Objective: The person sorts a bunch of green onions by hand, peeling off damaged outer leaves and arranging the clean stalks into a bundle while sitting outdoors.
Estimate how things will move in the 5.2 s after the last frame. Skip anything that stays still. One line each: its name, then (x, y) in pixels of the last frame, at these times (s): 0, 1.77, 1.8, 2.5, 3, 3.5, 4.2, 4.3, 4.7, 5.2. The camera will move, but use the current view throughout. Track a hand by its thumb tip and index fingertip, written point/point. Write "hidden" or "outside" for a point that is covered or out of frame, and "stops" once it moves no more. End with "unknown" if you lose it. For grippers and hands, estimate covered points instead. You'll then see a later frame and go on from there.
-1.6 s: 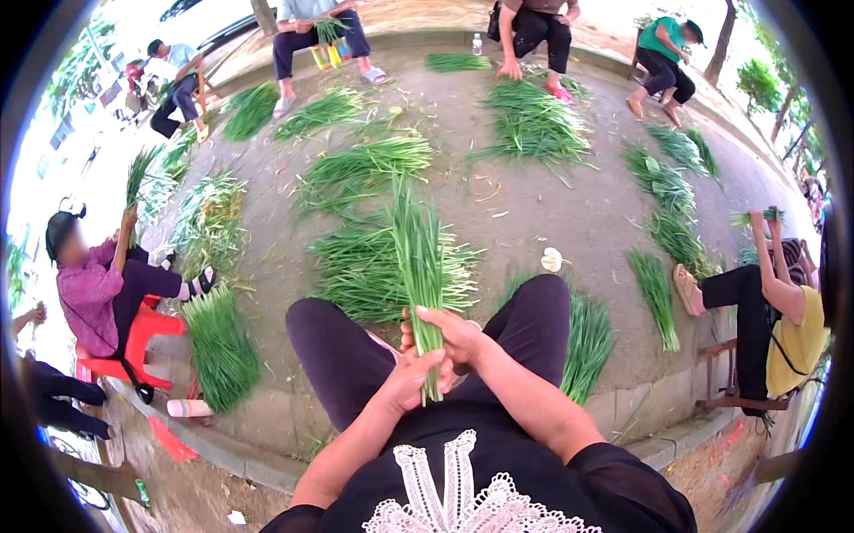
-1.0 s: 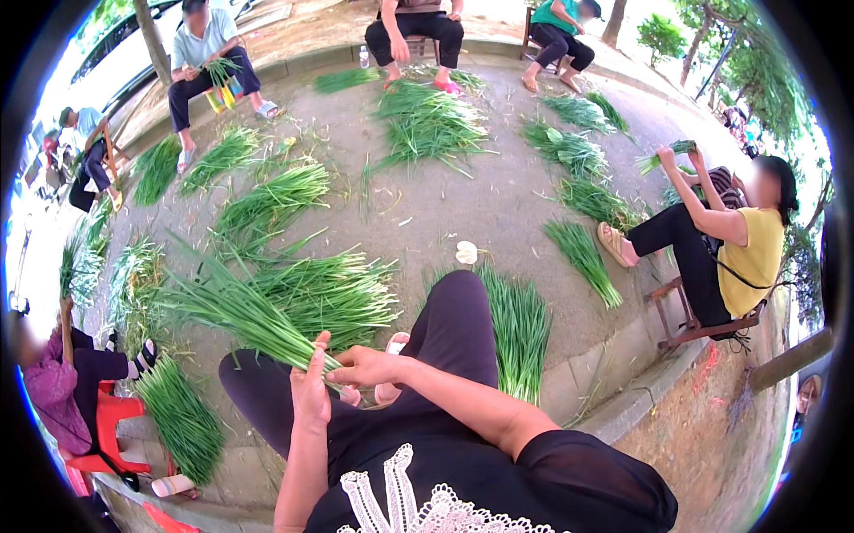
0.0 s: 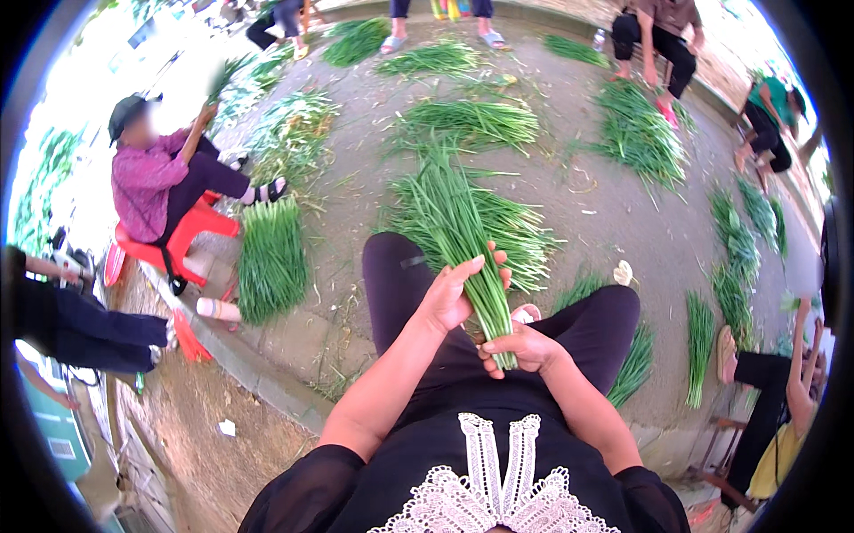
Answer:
bunch of green onions: (466, 253) (533, 215) (541, 214) (507, 326) (381, 205) (302, 236) (411, 298) (403, 291) (401, 250) (310, 223)
left hand: (480, 258)/(492, 245) (508, 296)/(504, 283) (516, 312)/(510, 293) (547, 350)/(546, 338) (407, 187)/(408, 186) (255, 194)/(266, 190) (311, 189)/(318, 190) (294, 174)/(302, 174) (231, 154)/(233, 157) (196, 195)/(199, 196)
right hand: (486, 347)/(479, 340) (556, 285)/(548, 280) (561, 280)/(552, 274) (564, 386)/(559, 382) (606, 280)/(604, 289) (540, 266)/(536, 263) (452, 372)/(447, 349) (459, 371)/(455, 354) (534, 398)/(530, 402) (567, 326)/(567, 314)

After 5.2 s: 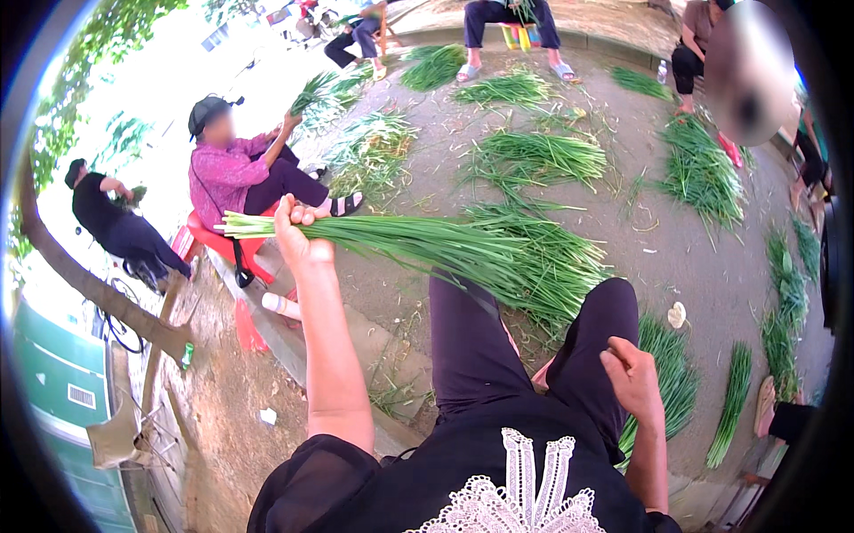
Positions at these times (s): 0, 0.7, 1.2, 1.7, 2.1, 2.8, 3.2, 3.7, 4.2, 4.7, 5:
bunch of green onions: (387, 237) (411, 214) (453, 200) (410, 213) (415, 230) (537, 304) (645, 255) (647, 257) (653, 259) (624, 263) (615, 244)
left hand: (284, 198)/(287, 200) (313, 189)/(318, 194) (363, 162)/(367, 168) (348, 177)/(357, 176) (481, 202)/(471, 184) (518, 322)/(514, 303) (376, 330)/(368, 320) (378, 325)/(371, 315) (345, 304)/(344, 299) (345, 337)/(345, 331) (352, 338)/(351, 334)
right hand: (610, 355)/(612, 344) (538, 343)/(544, 345) (520, 271)/(534, 255) (557, 286)/(553, 297) (539, 297)/(563, 251) (627, 250)/(616, 257) (712, 231)/(700, 230) (739, 228)/(726, 228) (733, 229)/(724, 228) (692, 219)/(684, 221) (676, 186)/(667, 190)

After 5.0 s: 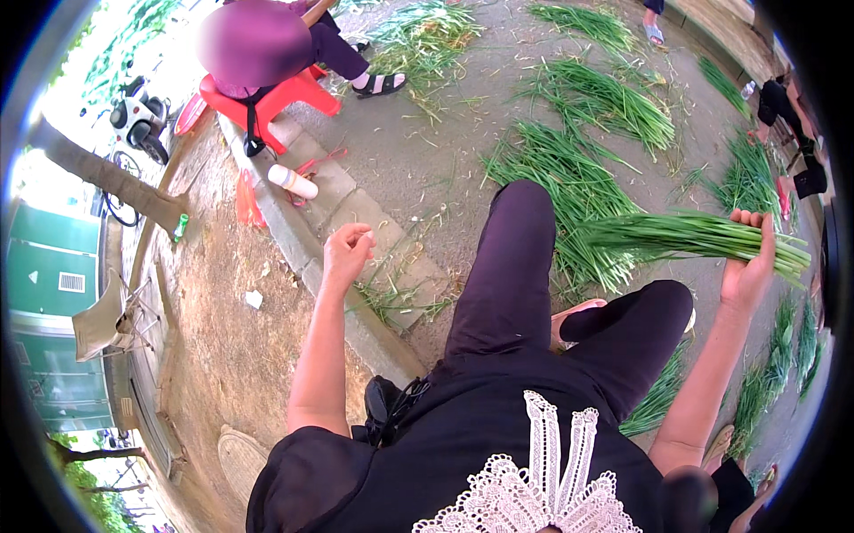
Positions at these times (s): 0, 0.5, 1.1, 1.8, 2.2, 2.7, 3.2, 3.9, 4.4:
bunch of green onions: (691, 236) (701, 261) (721, 282) (667, 296) (639, 310) (627, 328) (649, 313) stops
left hand: (369, 235)/(369, 229) (371, 233)/(374, 230) (436, 159)/(433, 144) (646, 335)/(647, 329) (642, 309)/(649, 276) (637, 348)/(632, 348) (658, 322)/(656, 320) (669, 317)/(665, 323) (670, 328)/(660, 331)
right hand: (769, 219)/(759, 216) (768, 254)/(763, 249) (769, 269)/(766, 260) (704, 251)/(695, 246) (669, 255)/(662, 264) (702, 264)/(693, 246) (686, 286)/(681, 274) (756, 313)/(755, 300) (726, 308)/(734, 290)

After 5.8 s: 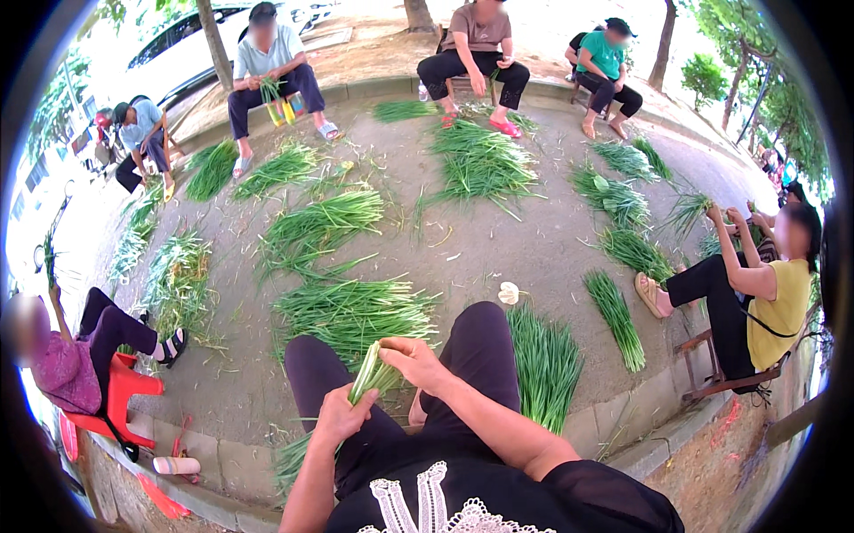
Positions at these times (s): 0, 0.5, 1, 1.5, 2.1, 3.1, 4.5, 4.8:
left hand: (375, 393)/(368, 404) (385, 401)/(377, 400) (389, 403)/(380, 397) (377, 389)/(373, 390) (371, 389)/(364, 385) stops
right hand: (384, 354)/(373, 351) (395, 357)/(387, 356) (400, 370)/(391, 367) (397, 363)/(391, 353) (391, 358)/(387, 344) (389, 353)/(382, 343) (399, 360)/(405, 362) (398, 360)/(391, 349)

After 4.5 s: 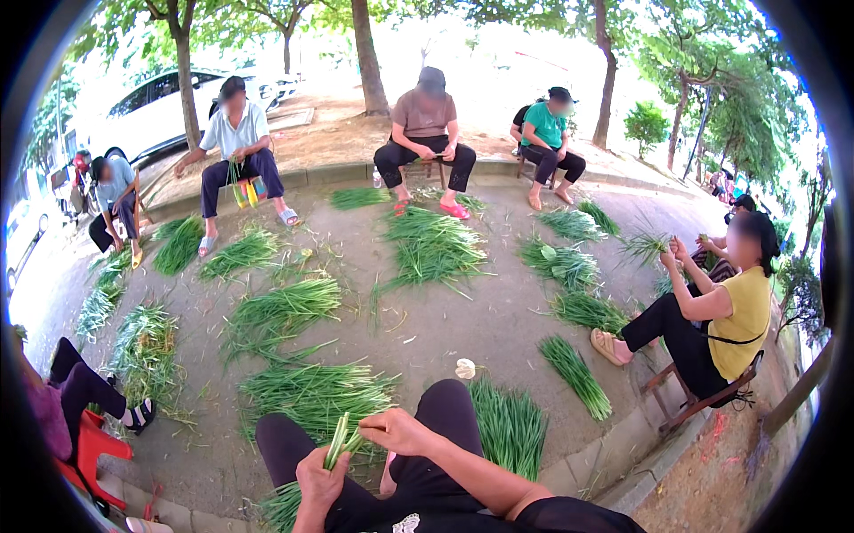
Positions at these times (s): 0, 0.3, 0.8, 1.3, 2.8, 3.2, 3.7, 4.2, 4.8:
bunch of green onions: (318, 476) (316, 473) (314, 468) (316, 474) (306, 478) (324, 485) (316, 480) (321, 480) (308, 451)
left hand: (346, 457)/(338, 452) (344, 454)/(338, 451) (339, 447)/(332, 444) (346, 458)/(341, 453) (327, 460)/(324, 463) (353, 465)/(344, 460) (338, 456)/(331, 458) (347, 459)/(338, 455) (316, 425)/(319, 426)
right hand: (363, 431)/(368, 433) (361, 430)/(355, 422) (359, 441)/(349, 415) (358, 425)/(358, 401) (387, 401)/(393, 400) (363, 445)/(366, 453) (396, 415)/(396, 421) (363, 421)/(363, 412) (362, 409)/(361, 393)

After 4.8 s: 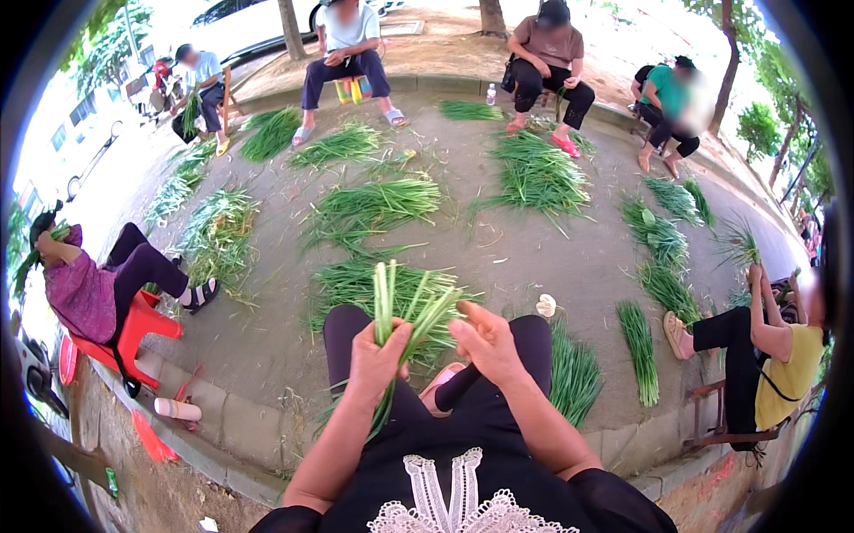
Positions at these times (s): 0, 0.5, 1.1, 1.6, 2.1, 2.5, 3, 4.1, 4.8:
left hand: (402, 326)/(404, 328) (400, 326)/(402, 325) (416, 340)/(405, 333) (412, 345)/(402, 344) (422, 351)/(408, 347) (424, 352)/(410, 349) (415, 345)/(403, 344) (416, 345)/(408, 339) (422, 341)/(416, 333)
right hand: (458, 318)/(457, 301) (509, 283)/(502, 276) (456, 309)/(457, 301) (452, 327)/(446, 314) (456, 326)/(450, 317) (459, 323)/(457, 307) (490, 313)/(490, 305) (531, 285)/(528, 294) (451, 298)/(437, 303)

